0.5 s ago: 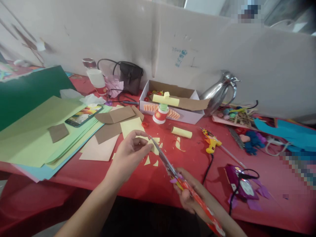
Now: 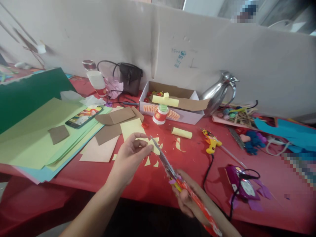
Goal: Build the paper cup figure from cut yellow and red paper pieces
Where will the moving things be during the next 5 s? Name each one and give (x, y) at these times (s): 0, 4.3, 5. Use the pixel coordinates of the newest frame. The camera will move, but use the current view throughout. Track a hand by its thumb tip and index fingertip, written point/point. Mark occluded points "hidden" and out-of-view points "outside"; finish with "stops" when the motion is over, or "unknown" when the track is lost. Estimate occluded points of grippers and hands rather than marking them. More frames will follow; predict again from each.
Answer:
scissors with red and yellow handles: (175, 178) (173, 175) (167, 175)
left hand: (153, 145)/(147, 138) (152, 145)/(150, 146) (157, 144)/(154, 147)
right hand: (182, 190)/(167, 173) (173, 185)/(164, 172) (163, 186)/(165, 166)

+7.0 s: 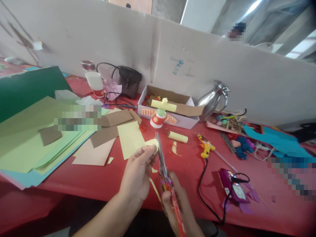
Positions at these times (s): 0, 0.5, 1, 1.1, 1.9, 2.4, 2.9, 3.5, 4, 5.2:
scissors with red and yellow handles: (166, 178) (167, 156) stops
small yellow paper cutout: (153, 145) (137, 142) (144, 129) (142, 122) (146, 125) (147, 127) (148, 127) (148, 127) (147, 127) (134, 116)
yellow hot glue gun: (206, 147) (206, 147) (206, 147) (207, 144) (194, 131) (180, 134) (180, 135) (181, 135) (180, 134) (188, 131)
left hand: (155, 146)/(155, 150) (139, 139)/(135, 140) (147, 128)/(142, 129) (145, 124)/(141, 125) (148, 125)/(144, 128) (150, 128)/(146, 131) (150, 128)/(146, 131) (150, 128)/(146, 131) (149, 128)/(146, 131) (136, 116)/(133, 118)
right hand: (162, 191)/(159, 176) (172, 164)/(167, 154) (197, 146)/(199, 145) (202, 147)/(206, 148) (185, 142)/(187, 139) (176, 139)/(178, 151) (176, 140)/(177, 150) (176, 141)/(176, 151) (176, 141)/(176, 151) (185, 138)/(181, 150)

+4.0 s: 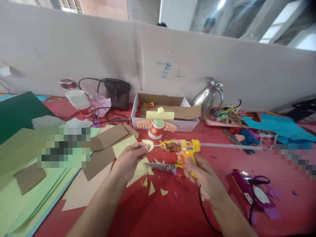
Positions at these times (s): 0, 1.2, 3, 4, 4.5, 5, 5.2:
small yellow paper cutout: (148, 145) (130, 133) (134, 127) (140, 122) stops
yellow hot glue gun: (188, 148) (198, 145) (210, 147) (207, 152) stops
left hand: (150, 146)/(147, 149) (133, 133)/(129, 136) (138, 127)/(133, 129) (143, 122)/(140, 125) stops
right hand: (184, 157)/(186, 168) (195, 154)/(192, 166) (204, 151)/(210, 154) (165, 127)/(167, 120) (164, 127)/(157, 119) (153, 125)/(152, 118) (153, 125)/(152, 119)

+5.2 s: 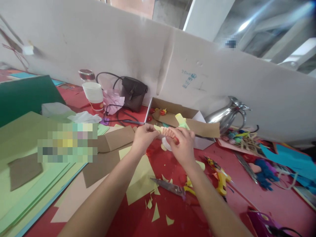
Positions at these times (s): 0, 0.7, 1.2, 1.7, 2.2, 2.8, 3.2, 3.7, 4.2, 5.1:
small yellow paper cutout: (158, 130) (156, 129) (147, 136) (146, 137) (148, 135) (148, 136) hidden hidden hidden hidden
left hand: (159, 132)/(156, 133) (158, 135)/(155, 132) (142, 149)/(136, 140) (121, 139)/(121, 136) (121, 137)/(116, 133) (142, 140)/(153, 129) (153, 142)/(168, 132) (153, 142)/(170, 133) (162, 134)/(170, 121) (166, 127)/(167, 119)
right hand: (169, 136)/(169, 128) (168, 136)/(167, 129) (161, 140)/(157, 133) (161, 141)/(158, 131) (163, 142)/(160, 133) (165, 146)/(159, 134) (177, 148)/(171, 138) (179, 121)/(179, 114) (186, 135)/(177, 128) (191, 148)/(191, 137)

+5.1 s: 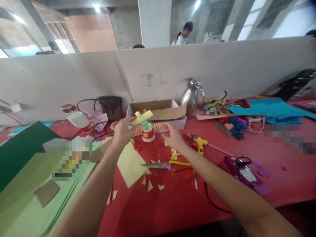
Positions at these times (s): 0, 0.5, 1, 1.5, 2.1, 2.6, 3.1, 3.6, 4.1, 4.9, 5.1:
paper cup figure with folded arms: (148, 133) (148, 132) (148, 133) (148, 132) (140, 117) (135, 120) (130, 126) (124, 124) (113, 134) stops
small yellow paper ring: hidden hidden hidden hidden hidden hidden hidden (141, 137) (151, 141) (164, 148) (164, 148)
left hand: (136, 125)/(136, 119) (134, 125)/(135, 118) (143, 146)/(141, 141) (154, 136)/(148, 135) (149, 124)/(141, 118) (147, 130)/(141, 120) (145, 131)/(139, 125) (141, 130)/(134, 125) (128, 137)/(124, 130) stops
right hand: (164, 133)/(162, 124) (159, 129)/(153, 123) (155, 129)/(148, 125) (156, 129)/(148, 126) (153, 127)/(153, 126) (144, 130)/(145, 124) (138, 135)/(140, 130) (137, 139)/(137, 133) (157, 148)/(155, 147) (135, 149)/(136, 149) (140, 140)/(137, 139)

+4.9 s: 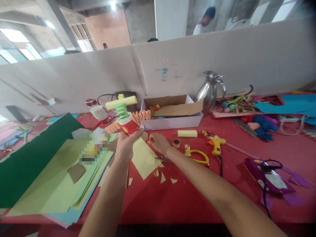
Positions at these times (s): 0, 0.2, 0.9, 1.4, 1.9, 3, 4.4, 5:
paper cup figure with folded arms: (130, 125) (131, 123) (150, 127) (152, 124) (155, 128) (156, 134) (159, 132) (159, 131)
left hand: (144, 128)/(140, 123) (145, 127)/(141, 122) (163, 136)/(160, 129) (159, 129)/(158, 124) (164, 134)/(161, 127) (164, 141)/(159, 139) (163, 140)/(158, 134) (164, 135)/(157, 132)
right hand: (148, 142)/(149, 142) (154, 133)/(151, 132) (158, 136)/(160, 134) (159, 135)/(161, 131) (160, 136)/(163, 132) (179, 144)/(175, 140) (183, 142)/(180, 141) (183, 141)/(180, 141)

